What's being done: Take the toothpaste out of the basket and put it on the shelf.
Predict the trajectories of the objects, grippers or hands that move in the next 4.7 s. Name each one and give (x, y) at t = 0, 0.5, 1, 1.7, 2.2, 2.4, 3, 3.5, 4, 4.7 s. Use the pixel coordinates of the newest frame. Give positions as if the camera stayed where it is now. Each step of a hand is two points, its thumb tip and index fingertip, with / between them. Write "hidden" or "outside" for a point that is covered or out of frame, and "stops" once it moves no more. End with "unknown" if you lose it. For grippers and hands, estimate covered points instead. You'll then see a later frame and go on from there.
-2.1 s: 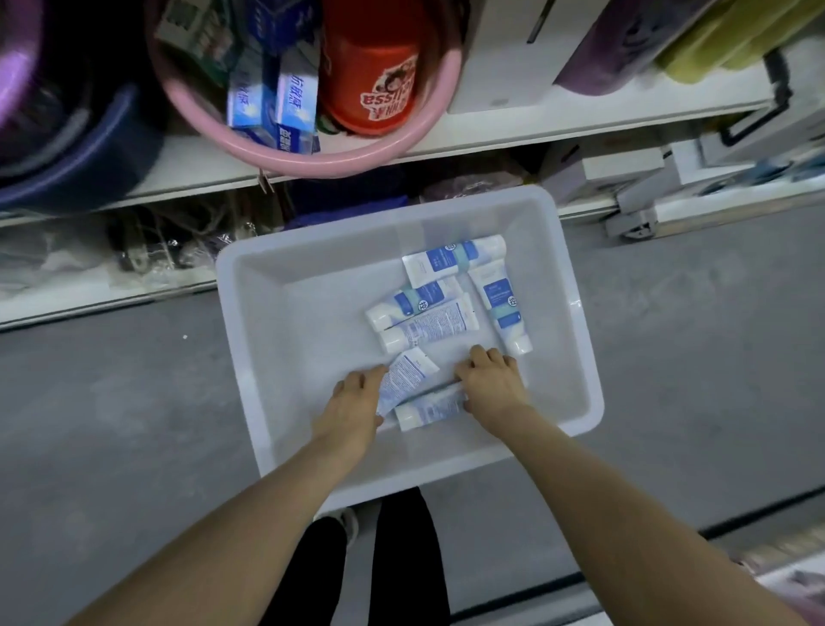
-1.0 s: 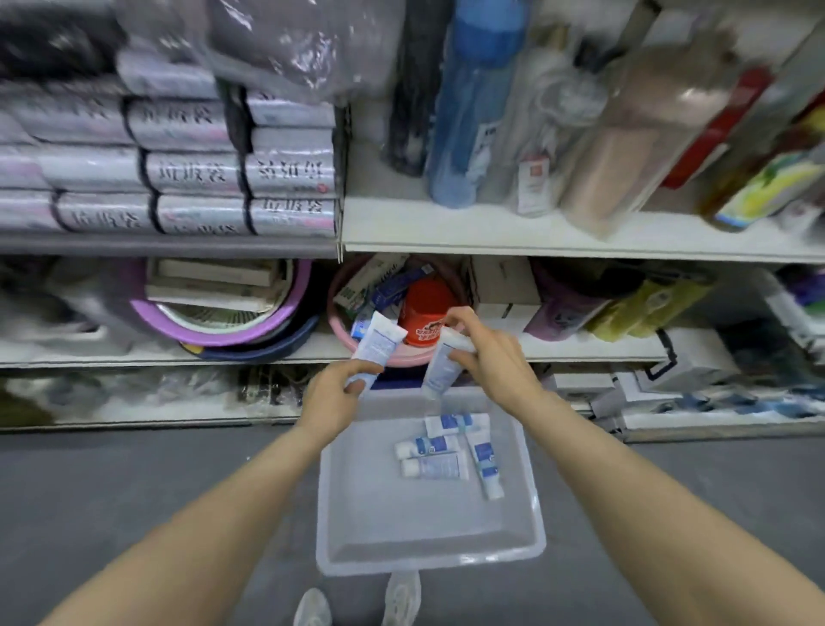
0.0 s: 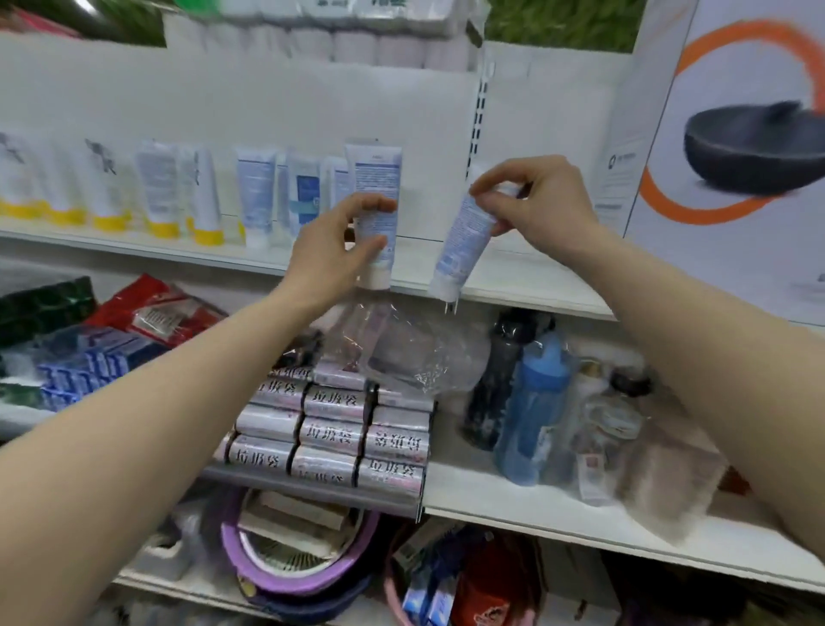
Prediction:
white and blue tube: (374, 213) (399, 218) (407, 214) (400, 212) stops
white and blue tube: (467, 239) (442, 214) (429, 215) (424, 205) stops
left hand: (384, 238)/(395, 207) (402, 229)/(412, 204) (406, 235)/(412, 206) (402, 238)/(399, 201) (457, 373)/(459, 336) (480, 497)/(482, 460) outside outside outside outside
right hand: (486, 201)/(475, 195) (452, 178)/(438, 181) (420, 205)/(412, 196) (449, 219)/(441, 200) (520, 384)/(515, 360) (542, 531)/(536, 504) outside outside outside outside

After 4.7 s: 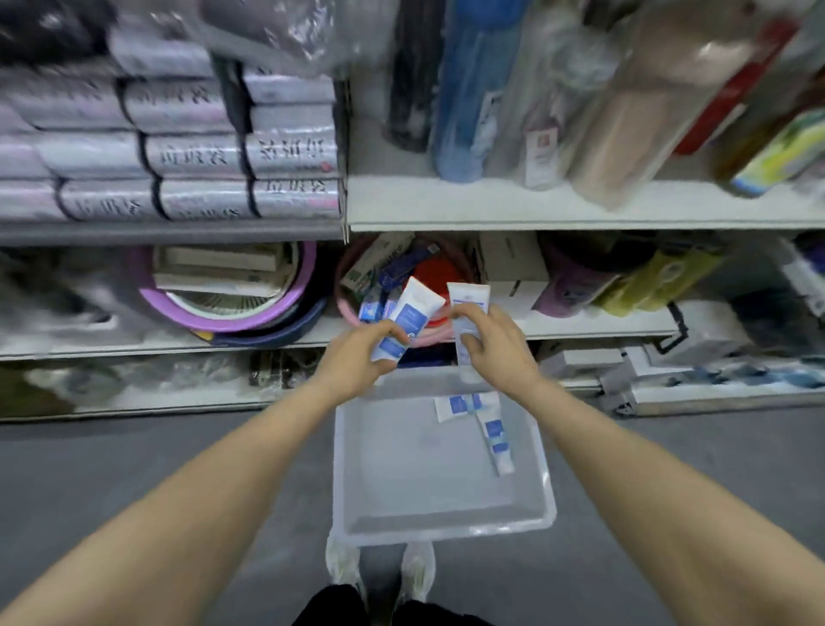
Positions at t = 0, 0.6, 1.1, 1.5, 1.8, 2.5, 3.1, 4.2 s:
white and blue tube: (406, 320) outside outside outside outside outside stops
white and blue tube: (469, 325) outside outside outside outside outside stops
white and blue tube: (465, 404) (465, 404) (465, 404) (465, 404) (465, 404) (465, 404) (465, 404) (476, 391)
white and blue tube: (496, 439) (496, 439) (496, 439) (496, 439) (496, 439) (496, 439) (496, 439) (494, 420)
left hand: (394, 367)/(404, 345) outside outside outside outside outside outside (456, 412)/(473, 396)
right hand: (471, 341)/(453, 317) outside unknown

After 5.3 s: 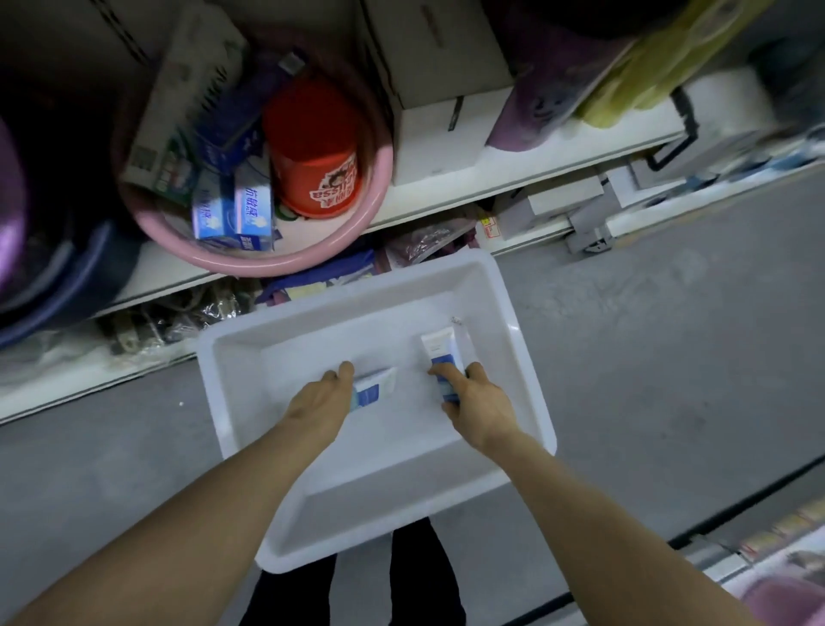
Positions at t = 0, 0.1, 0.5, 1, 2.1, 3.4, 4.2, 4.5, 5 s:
white and blue tube: (369, 391) (363, 392) (257, 331) hidden hidden hidden hidden hidden hidden
white and blue tube: (445, 364) (445, 360) (418, 304) hidden hidden hidden hidden hidden hidden
left hand: (342, 406)/(343, 374) (335, 411)/(350, 371) (244, 388)/(287, 358) unknown
right hand: (450, 398)/(436, 367) (449, 397)/(433, 363) (432, 346)/(386, 281) unknown

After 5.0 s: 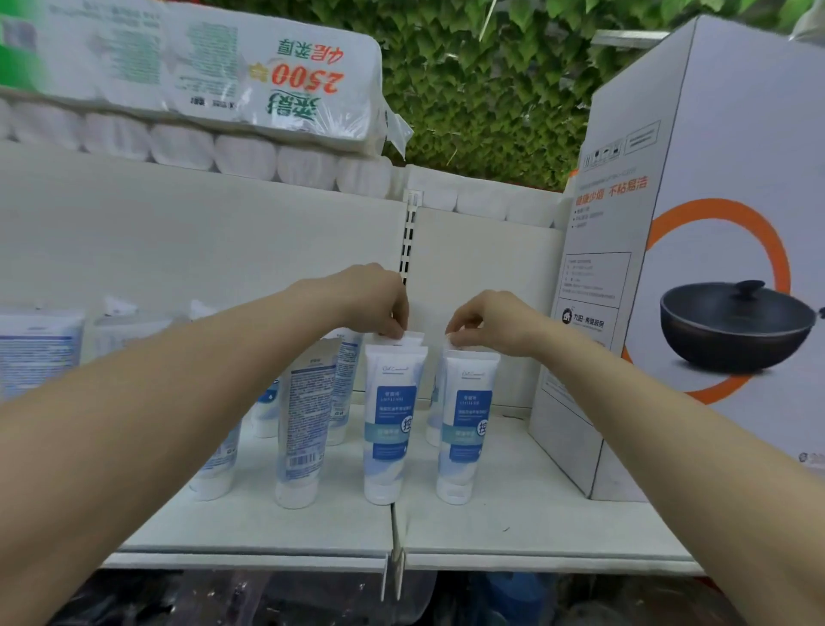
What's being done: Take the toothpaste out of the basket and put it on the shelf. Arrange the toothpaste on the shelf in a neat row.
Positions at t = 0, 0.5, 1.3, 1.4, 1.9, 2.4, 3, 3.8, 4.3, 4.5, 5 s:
white and blue tube: (344, 383) (344, 383) (344, 383) (344, 383) (344, 383) (344, 383) (344, 383) (344, 383) (344, 383) (344, 383) (330, 371)
white and blue tube: (402, 343) (402, 343) (400, 342) (402, 341) (401, 340) hidden hidden (382, 393) stops
white and blue tube: (217, 452) (217, 452) (217, 452) (217, 452) (217, 452) (217, 452) (199, 425) (212, 420) (220, 415) stops
white and blue tube: (268, 398) (268, 398) (268, 398) (268, 398) (268, 398) (268, 398) (268, 398) (268, 398) (268, 398) (268, 398) (261, 328)
left hand: (399, 330)/(401, 329) (405, 329)/(413, 322) (403, 334)/(406, 328) (402, 334)/(404, 328) (398, 331)/(403, 325) (359, 287)/(373, 276) (197, 323)/(220, 305) (221, 349)/(252, 335) (226, 294)/(238, 297) (234, 262)/(249, 263) (254, 306)/(269, 314)
right hand: (450, 337)/(447, 333) (446, 335)/(441, 328) (452, 336)/(454, 336) (455, 335)/(455, 334) (457, 336)/(449, 336) (432, 292)/(418, 288) (270, 320)/(292, 324) (313, 354)/(286, 355) (326, 299)/(299, 308) (365, 285)/(323, 306) (356, 314)/(324, 323)

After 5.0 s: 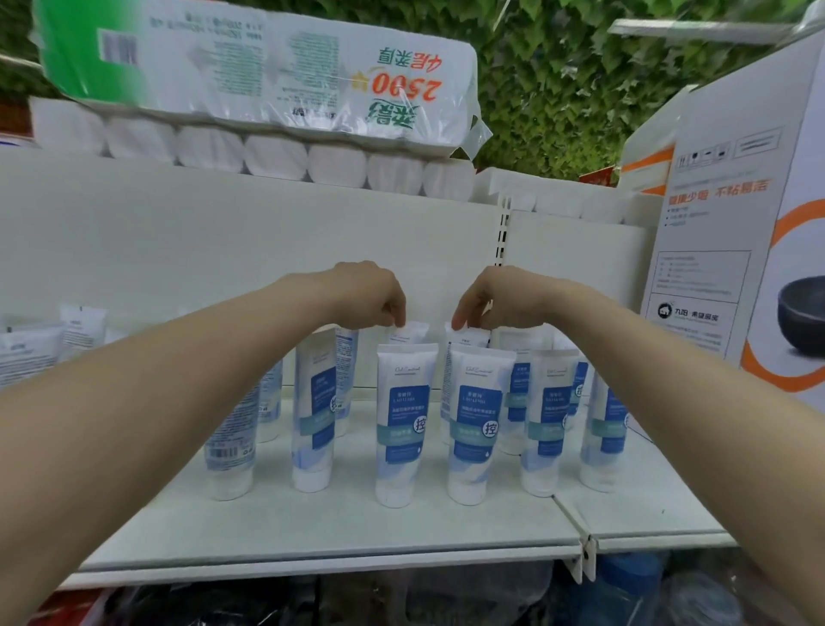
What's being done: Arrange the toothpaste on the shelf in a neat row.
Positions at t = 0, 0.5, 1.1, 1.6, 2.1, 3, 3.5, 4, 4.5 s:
white and blue tube: (459, 374) (457, 381) (459, 381) (473, 386) stops
white and blue tube: (405, 338) (407, 342) (405, 340) (400, 381) stops
white and blue tube: (232, 426) (232, 426) (232, 426) (232, 426) (232, 426) (232, 426) (232, 426) (239, 406) (235, 414)
white and blue tube: (269, 394) (269, 394) (269, 394) (272, 362) (274, 331) (266, 333) (259, 328) (236, 359) (206, 401)
left hand: (395, 317)/(403, 324) (409, 316)/(417, 329) (396, 320)/(414, 326) (315, 297)/(332, 300) (255, 311)/(270, 308) (259, 317)/(270, 323) (257, 314)/(277, 317) (200, 306)/(252, 319) (227, 345)/(249, 346)
right hand: (486, 320)/(455, 330) (465, 334)/(461, 331) (461, 335)/(459, 332) (382, 311)/(373, 307) (356, 305)/(325, 324) (328, 326)/(329, 317) (331, 320)/(327, 311) (309, 349)/(284, 344) (311, 353)/(304, 342)

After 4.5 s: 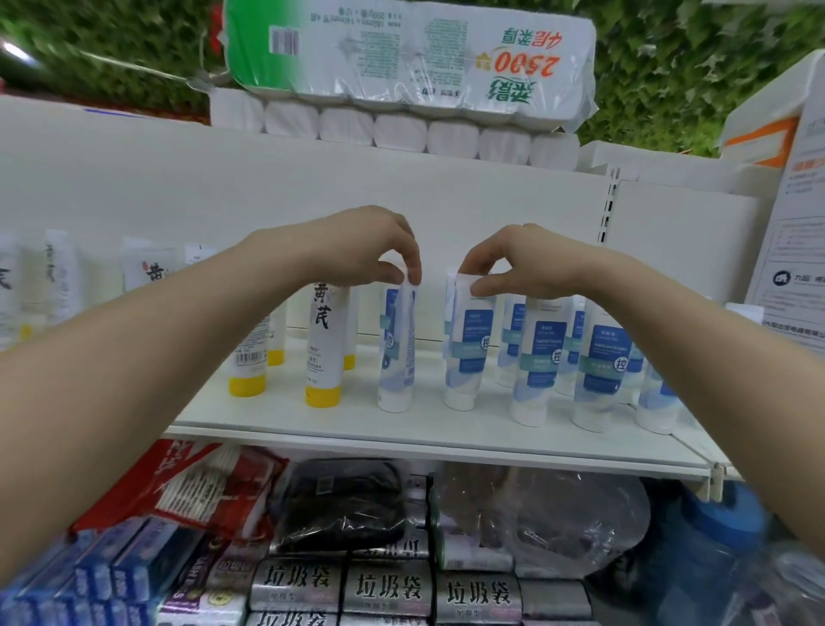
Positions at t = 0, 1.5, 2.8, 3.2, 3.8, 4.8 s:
white and blue tube: (469, 341) (415, 355) stops
white tube with yellow cap: (250, 342) (239, 325) stops
white tube with yellow cap: (349, 329) (349, 329) (349, 329) (343, 312) (333, 308) (308, 309)
white tube with yellow cap: (276, 333) (276, 333) (276, 333) (259, 264) (251, 256) (172, 278)
left hand: (405, 277)/(420, 280) (200, 244)/(259, 257) (270, 215)/(280, 213) (271, 258)/(283, 255) (256, 243)/(284, 263) (204, 200)/(221, 194)
right hand: (470, 288)/(459, 281) (316, 273)/(297, 263) (333, 241)/(322, 244) (338, 268)/(321, 267) (344, 266)/(323, 268) (261, 212)/(248, 210)

